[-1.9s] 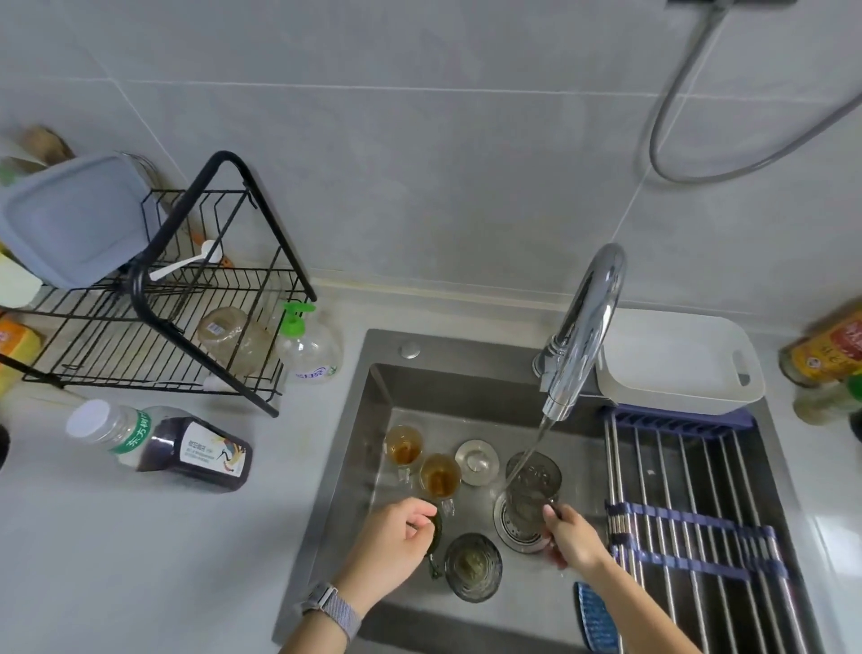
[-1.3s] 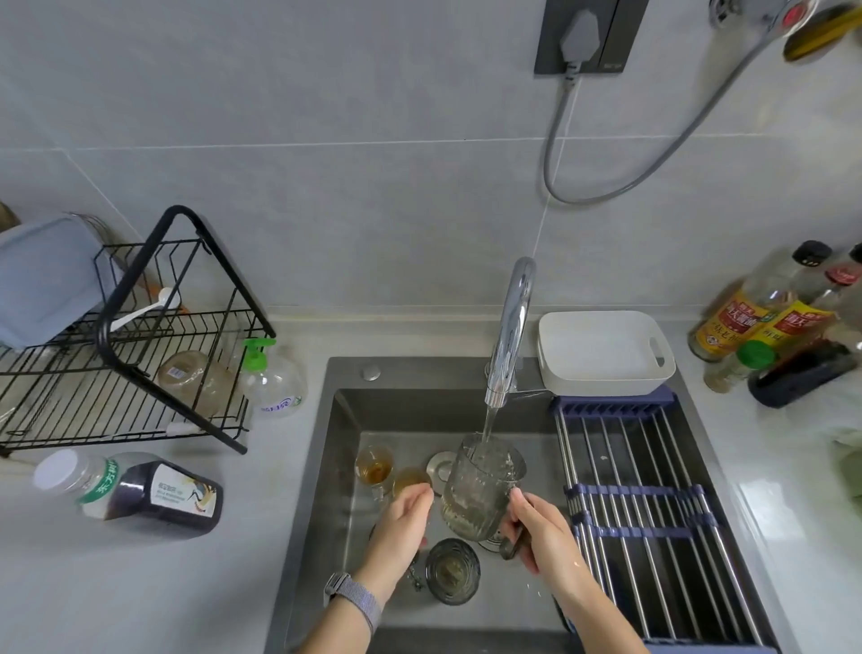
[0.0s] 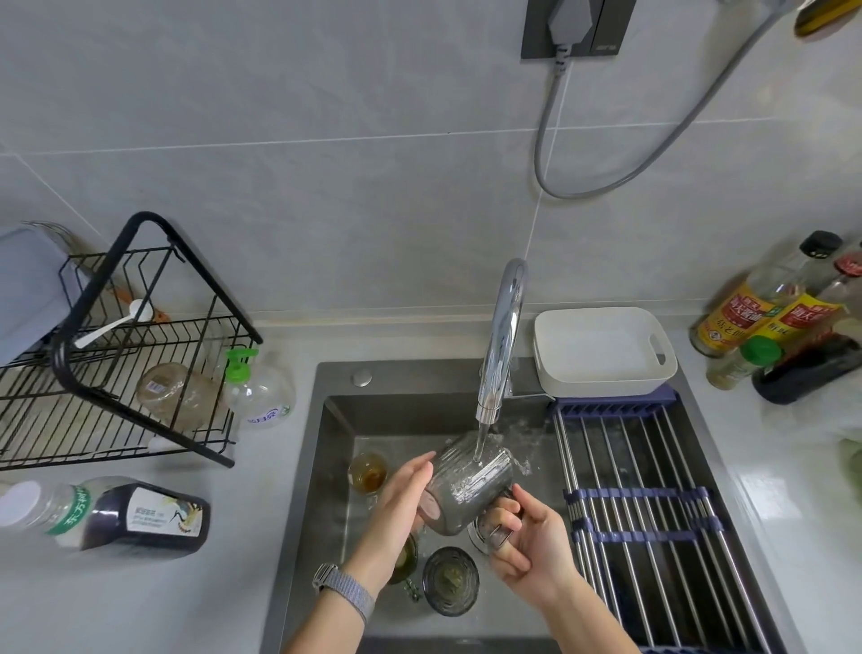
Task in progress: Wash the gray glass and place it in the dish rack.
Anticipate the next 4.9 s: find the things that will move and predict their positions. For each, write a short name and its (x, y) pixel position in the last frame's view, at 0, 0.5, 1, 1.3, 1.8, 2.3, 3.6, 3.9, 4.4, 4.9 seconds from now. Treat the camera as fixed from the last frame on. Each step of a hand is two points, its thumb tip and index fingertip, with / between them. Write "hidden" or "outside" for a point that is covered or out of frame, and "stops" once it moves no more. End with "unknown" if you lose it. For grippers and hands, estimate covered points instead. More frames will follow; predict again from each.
gray ribbed glass mug: (467, 483) (477, 471) (469, 462) (476, 470) (462, 459) (481, 467) (458, 459) (456, 472) (450, 461) (441, 465)
left hand: (435, 461)/(442, 452) (439, 464)/(449, 448) (474, 518)/(456, 439) (496, 528)/(466, 441) (479, 520)/(451, 433) (457, 452)/(464, 434) (426, 429)/(460, 453) (433, 436)/(461, 459) (425, 430)/(453, 451) (418, 435)/(448, 458)
right hand: (509, 488)/(514, 511) (504, 480)/(508, 519) (488, 499)/(488, 525) (483, 513)/(486, 546) (524, 504)/(499, 466) (455, 492)/(485, 504) (459, 489)/(471, 488) (446, 509)/(462, 506) (436, 497)/(464, 490) (452, 501)/(478, 493)

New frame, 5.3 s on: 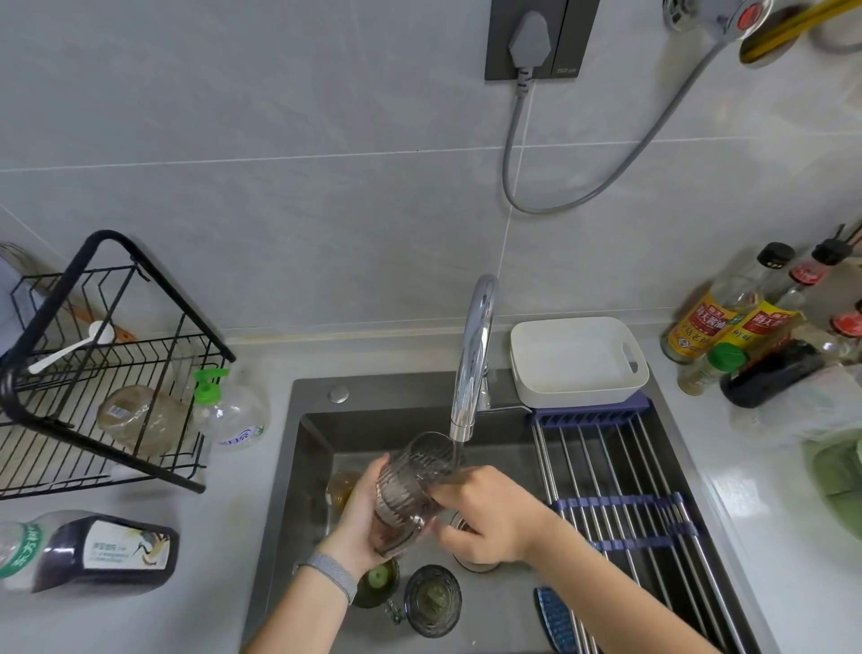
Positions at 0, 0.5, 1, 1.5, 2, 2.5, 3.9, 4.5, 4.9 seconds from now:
gray ribbed glass mug: (415, 483) (427, 476) (428, 477) (425, 481) (417, 479) (428, 478) (430, 481) (427, 481) (431, 490)
left hand: (396, 452)/(430, 478) (398, 457)/(428, 476) (403, 456)/(441, 478) (407, 459)/(436, 488) (399, 452)/(433, 489) (397, 456)/(433, 466) (402, 458)/(446, 487) (395, 464)/(448, 515) (408, 475)/(437, 489)
right hand: (432, 518)/(448, 511) (421, 515)/(447, 516) (413, 496)/(454, 500) (431, 525)/(455, 505) (420, 522)/(438, 501) (397, 508)/(433, 511) (425, 513)/(447, 505) (433, 510)/(448, 498) (424, 497)/(444, 466)

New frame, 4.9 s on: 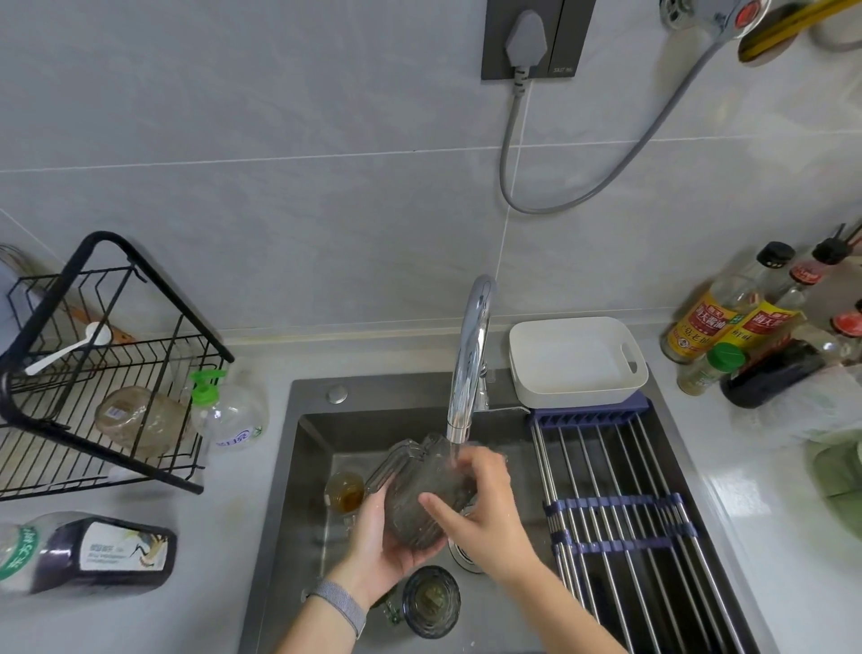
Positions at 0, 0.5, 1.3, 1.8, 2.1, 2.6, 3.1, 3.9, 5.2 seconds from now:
gray ribbed glass mug: (428, 492) (444, 491) (439, 493) (439, 485) (438, 485) (433, 486) (440, 491) (441, 507) (443, 500)
left hand: (406, 476)/(435, 491) (417, 477)/(454, 485) (418, 480)/(445, 478) (427, 471)/(443, 475) (406, 467)/(430, 479) (402, 454)/(412, 449) (423, 464)/(428, 457) (442, 479)/(439, 465) (456, 504)/(435, 452)
right hand: (422, 499)/(442, 468) (478, 454)/(473, 442) (479, 440)/(448, 454) (447, 447)/(447, 444) (463, 441)/(456, 449) (471, 459)/(457, 439) (453, 465)/(434, 467) (447, 465)/(457, 457) (444, 471)/(466, 461)

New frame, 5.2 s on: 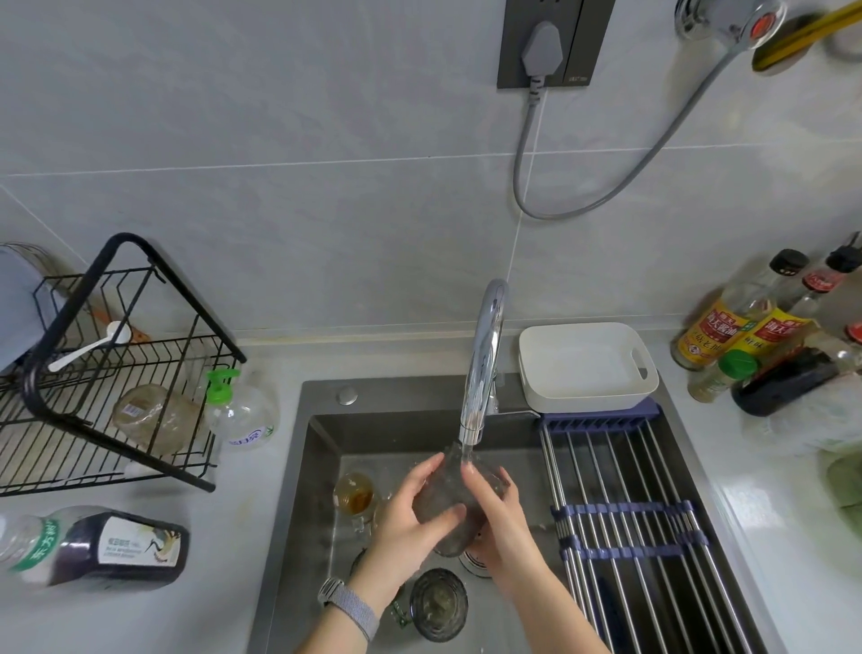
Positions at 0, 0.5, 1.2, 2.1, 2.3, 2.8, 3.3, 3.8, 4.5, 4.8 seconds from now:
gray ribbed glass mug: (453, 502) (474, 487) (458, 501) (437, 516) (432, 519) (420, 528) (409, 526) (387, 515) (374, 510) (376, 516)
left hand: (466, 506)/(445, 454) (398, 506)/(406, 483) (405, 503)/(417, 482) (426, 504)/(428, 481) (422, 502)/(422, 482) (429, 502)/(418, 477) (434, 545)/(409, 502) (392, 546)/(397, 507) (380, 536)/(383, 502) (384, 538)/(387, 502)
right hand: (454, 473)/(475, 464) (435, 499)/(481, 451) (426, 527)/(467, 469) (451, 501)/(437, 498) (437, 503)/(422, 506) (437, 494)/(398, 526) (416, 507)/(412, 515) (550, 409)/(527, 422) (559, 402)/(535, 407) (448, 482)/(451, 468)

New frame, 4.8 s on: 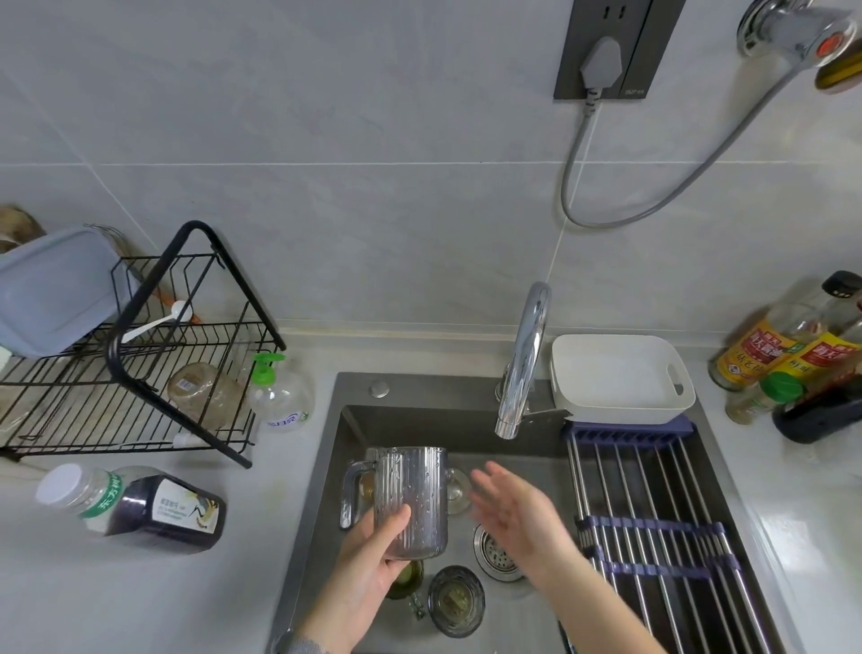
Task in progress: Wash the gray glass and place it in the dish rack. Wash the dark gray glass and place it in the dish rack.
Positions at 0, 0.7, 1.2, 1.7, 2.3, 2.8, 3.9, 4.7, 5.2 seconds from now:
gray ribbed glass mug: (409, 502) (396, 537) (353, 539) (284, 510) (163, 513) (78, 482) (122, 396) stops
dark drink bottle with white cap: (146, 504) (146, 504) (146, 504) (149, 499) (22, 525) outside outside stops
left hand: (419, 522)/(417, 492) (385, 578)/(398, 533) (250, 600)/(248, 576) (178, 508)/(116, 510) (26, 528)/outside outside (54, 552)/(70, 526) (181, 537)/(197, 514) (366, 592)/(376, 564)
right hand: (479, 478)/(480, 465) (392, 565)/(391, 531) (347, 554)/(366, 521) (261, 505)/(310, 467) (123, 523)/(177, 458) (50, 485)/(82, 431) (98, 415)/(109, 379) (280, 539)/(266, 517) (483, 622)/(475, 594)

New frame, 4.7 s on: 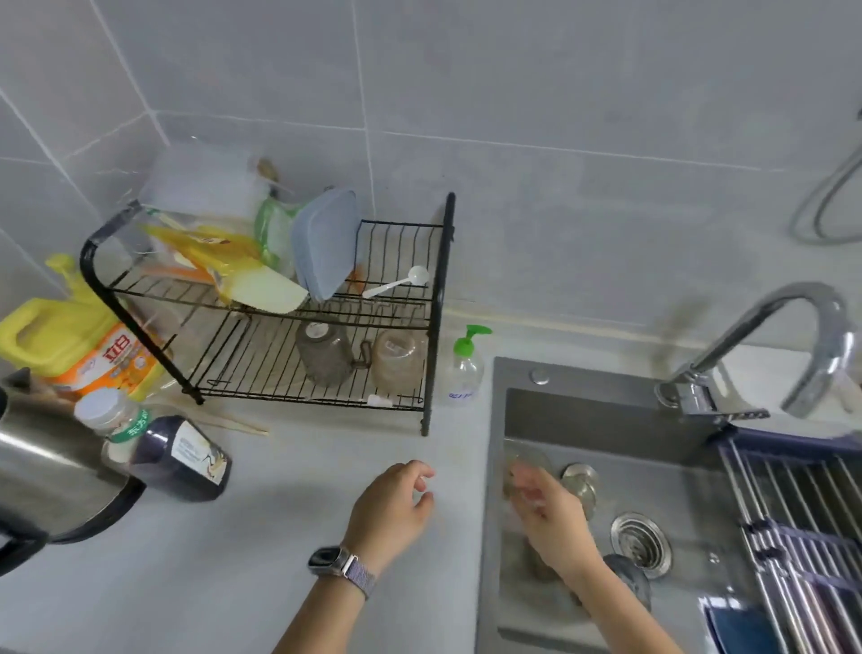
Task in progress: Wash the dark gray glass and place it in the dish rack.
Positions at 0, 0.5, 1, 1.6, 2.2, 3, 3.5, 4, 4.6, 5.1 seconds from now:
dark gray glass mug: (626, 583) (626, 583) (626, 583) (626, 583) (658, 586) (764, 491) (746, 464) (747, 468) (763, 496) (752, 524)
chrome faucet lever: (738, 414) (738, 414) (738, 414) (738, 414) (738, 414) (738, 414) (731, 418) (735, 424) (798, 421) (798, 421)
left hand: (429, 486)/(434, 468) (623, 560)/(620, 536) (675, 592)/(670, 570) (638, 566)/(635, 548) (622, 581)/(621, 560) (791, 554)/(725, 471) (774, 522)/(716, 454) (776, 521)/(713, 454) (798, 539)/(733, 479) (781, 534)/(720, 524)
right hand: (517, 501)/(505, 478) (726, 606)/(712, 579) (722, 601)/(699, 572) (664, 590)/(647, 568) (683, 592)/(669, 598) (796, 435)/(786, 424) (750, 423)/(738, 423) (745, 427)/(732, 423) (775, 478)/(715, 479) (742, 506)/(692, 509)

